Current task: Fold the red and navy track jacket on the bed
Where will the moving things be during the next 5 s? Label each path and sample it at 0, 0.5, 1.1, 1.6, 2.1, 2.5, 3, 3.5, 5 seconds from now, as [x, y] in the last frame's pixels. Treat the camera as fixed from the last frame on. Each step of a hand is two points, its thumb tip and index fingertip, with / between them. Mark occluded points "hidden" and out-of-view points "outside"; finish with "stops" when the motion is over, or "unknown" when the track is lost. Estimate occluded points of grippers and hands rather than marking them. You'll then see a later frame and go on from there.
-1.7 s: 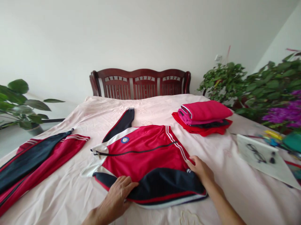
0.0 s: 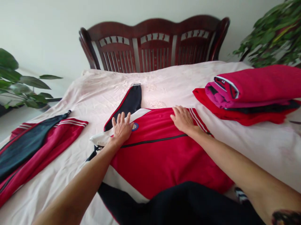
red and navy track jacket: [159, 147] [160, 149] [159, 154] [160, 160] [158, 154] [154, 144] [153, 140] [154, 141] [153, 138]
left hand: [133, 123]/[129, 115] [117, 130]/[117, 123] [88, 164]/[88, 158] [97, 191]/[108, 177] [102, 184]/[107, 180] [103, 150]/[106, 150] [113, 149]/[114, 144] [145, 152]/[145, 137] [100, 160]/[104, 154]
right hand: [174, 116]/[174, 109] [188, 123]/[188, 116] [207, 191]/[200, 171] outside/[223, 211] [230, 187]/[220, 183] [211, 143]/[203, 137] [198, 127]/[200, 125] [200, 98]/[200, 101] [217, 131]/[220, 130]

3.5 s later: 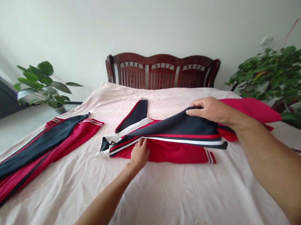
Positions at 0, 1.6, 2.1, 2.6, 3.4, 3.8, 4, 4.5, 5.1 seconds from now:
red and navy track jacket: [158, 139] [156, 140] [157, 140] [156, 140] [156, 142] [155, 141] [155, 142] [153, 145] [154, 146]
left hand: [148, 150]/[149, 138] [113, 151]/[117, 147] [139, 155]/[139, 151] [132, 146]/[130, 142] [121, 154]/[119, 156] [118, 150]/[118, 152] [120, 151]/[116, 154] [117, 160]/[113, 163] [121, 155]/[120, 157]
right hand: [186, 112]/[188, 114] [205, 140]/[207, 140] [209, 118]/[205, 115] [208, 134]/[206, 128] [203, 149]/[203, 144] [205, 139]/[207, 132] [201, 143]/[205, 137] [203, 142]/[206, 135] [204, 143]/[206, 140]

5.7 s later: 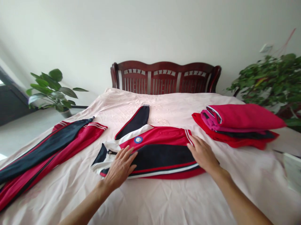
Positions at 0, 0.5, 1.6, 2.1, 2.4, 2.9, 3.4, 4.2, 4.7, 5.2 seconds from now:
left hand: [134, 164]/[137, 153] [131, 173]/[136, 158] [129, 126]/[126, 127] [142, 125]/[146, 123] [146, 126]/[151, 124] [144, 127]/[145, 128] [146, 138]/[147, 139] unknown
right hand: [189, 144]/[188, 135] [180, 156]/[177, 149] [161, 143]/[160, 136] [179, 130]/[175, 126] [182, 130]/[177, 128] [184, 134]/[180, 132] [188, 137]/[182, 137] [168, 141]/[165, 140] [166, 128]/[163, 126] [147, 123]/[148, 121]

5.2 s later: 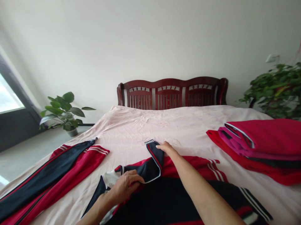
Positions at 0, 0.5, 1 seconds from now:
red and navy track jacket: [172, 189] [170, 193] [168, 197]
left hand: [139, 182]/[144, 185] [136, 167]/[135, 166] [135, 177]/[127, 177]
right hand: [154, 146]/[156, 142] [179, 127]/[177, 126] [201, 149]/[201, 145]

